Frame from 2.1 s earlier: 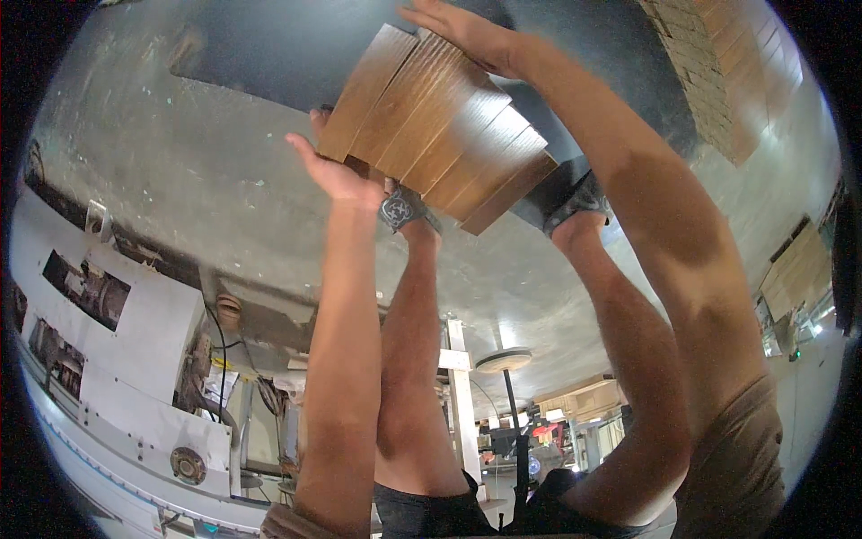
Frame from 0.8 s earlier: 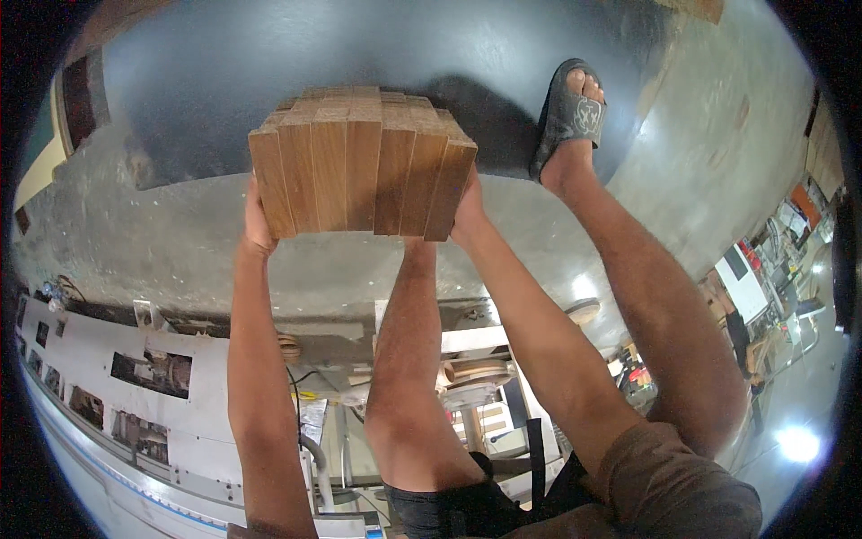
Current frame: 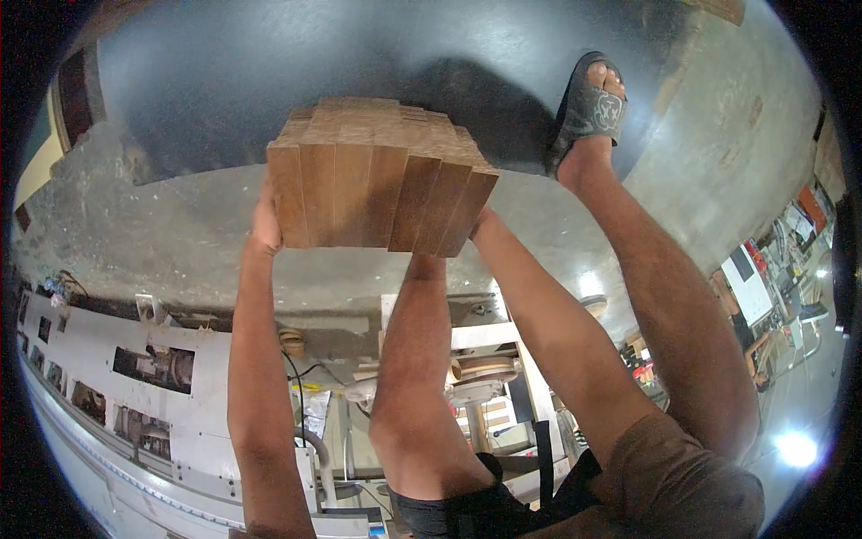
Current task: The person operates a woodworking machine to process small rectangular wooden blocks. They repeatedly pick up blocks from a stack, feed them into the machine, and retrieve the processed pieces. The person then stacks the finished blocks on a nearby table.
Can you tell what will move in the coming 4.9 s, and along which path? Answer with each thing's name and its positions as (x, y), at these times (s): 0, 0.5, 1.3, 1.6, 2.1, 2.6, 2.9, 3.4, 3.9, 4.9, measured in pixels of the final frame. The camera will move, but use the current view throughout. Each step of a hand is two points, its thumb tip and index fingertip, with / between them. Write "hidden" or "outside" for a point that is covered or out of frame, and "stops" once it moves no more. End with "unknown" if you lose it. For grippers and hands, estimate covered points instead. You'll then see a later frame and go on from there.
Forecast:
large bundle of brown wood-grain strips: (377, 178) (400, 187) (409, 195) (405, 193) (417, 205) (418, 189) (416, 192) (414, 195) (414, 199) (423, 229)
left hand: (269, 176)/(290, 170) (290, 184)/(304, 173) (306, 157)/(344, 161) (299, 187)/(329, 188) (316, 202)/(342, 201) (322, 191)/(345, 190) (316, 192)/(337, 192) unknown
right hand: (471, 149)/(429, 151) (484, 142)/(442, 145) (495, 142)/(453, 142) (495, 143)/(452, 143) (508, 145)/(463, 146) (509, 142)/(464, 142) (508, 142)/(466, 139) (498, 140)/(458, 136) (503, 144)/(466, 137) (533, 162)/(499, 151)

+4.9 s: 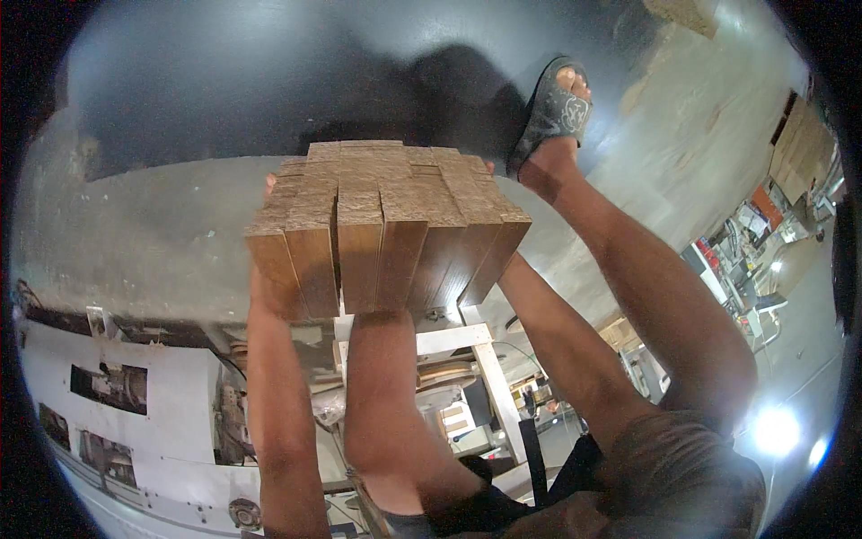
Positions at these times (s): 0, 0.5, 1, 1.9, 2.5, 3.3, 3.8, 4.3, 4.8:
large bundle of brown wood-grain strips: (384, 232) (388, 350) (413, 526) (475, 489) (464, 479) (461, 500) stops
right hand: (497, 164)/(465, 152) (591, 209)/(500, 200) outside (399, 521)/(412, 508) (398, 492)/(413, 484) (393, 523)/(412, 487) (390, 517)/(405, 513) unknown

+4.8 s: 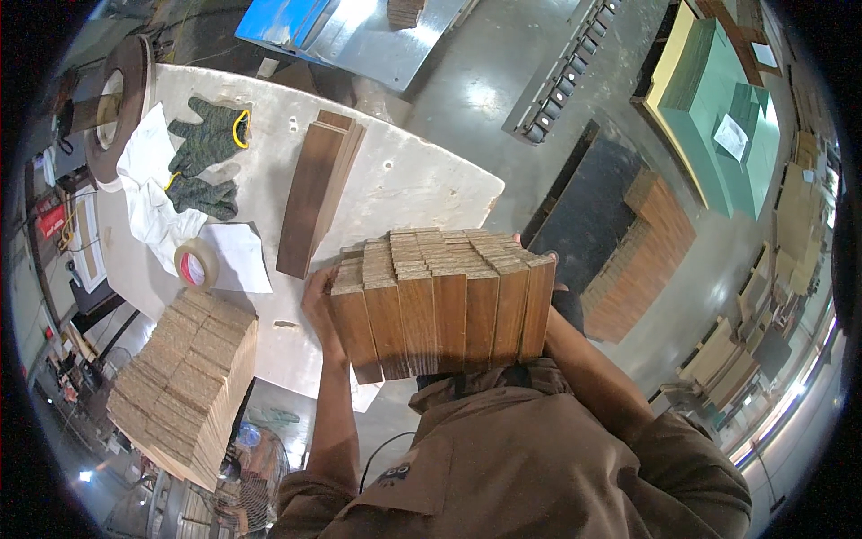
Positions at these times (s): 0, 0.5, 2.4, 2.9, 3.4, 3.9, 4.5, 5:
large bundle of brown wood-grain strips: (438, 302) (431, 303) (395, 295) (390, 296) (402, 296) (405, 297) (392, 302) (359, 304)
left hand: (324, 277)/(338, 269) (296, 319)/(321, 297) (216, 239)/(250, 212) (274, 296)/(296, 280) (282, 293)/(304, 276) (286, 294)/(306, 279) (275, 314)/(300, 299) (246, 315)/(268, 301)
right hand: (529, 246)/(476, 246) (528, 247)/(478, 250) (494, 255)/(444, 252) unknown

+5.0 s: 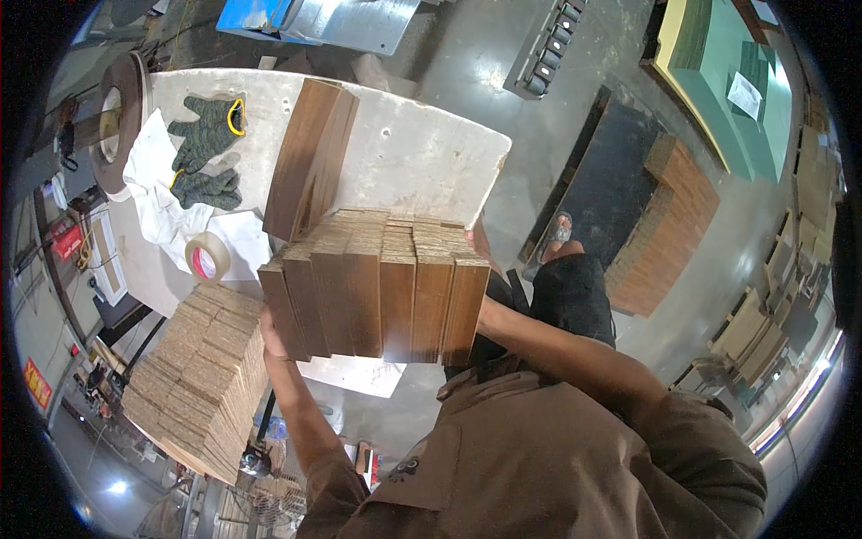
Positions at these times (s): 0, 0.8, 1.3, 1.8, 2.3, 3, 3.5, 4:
large bundle of brown wood-grain strips: (377, 286) (357, 283) (363, 280) (348, 280) (337, 276) stops
left hand: (262, 305)/(284, 289) (257, 328)/(266, 304) (285, 337)/(285, 311) (280, 333)/(286, 304) (267, 317)/(281, 285) (351, 349)/(359, 303) (354, 347)/(366, 305) (324, 378)/(301, 364)

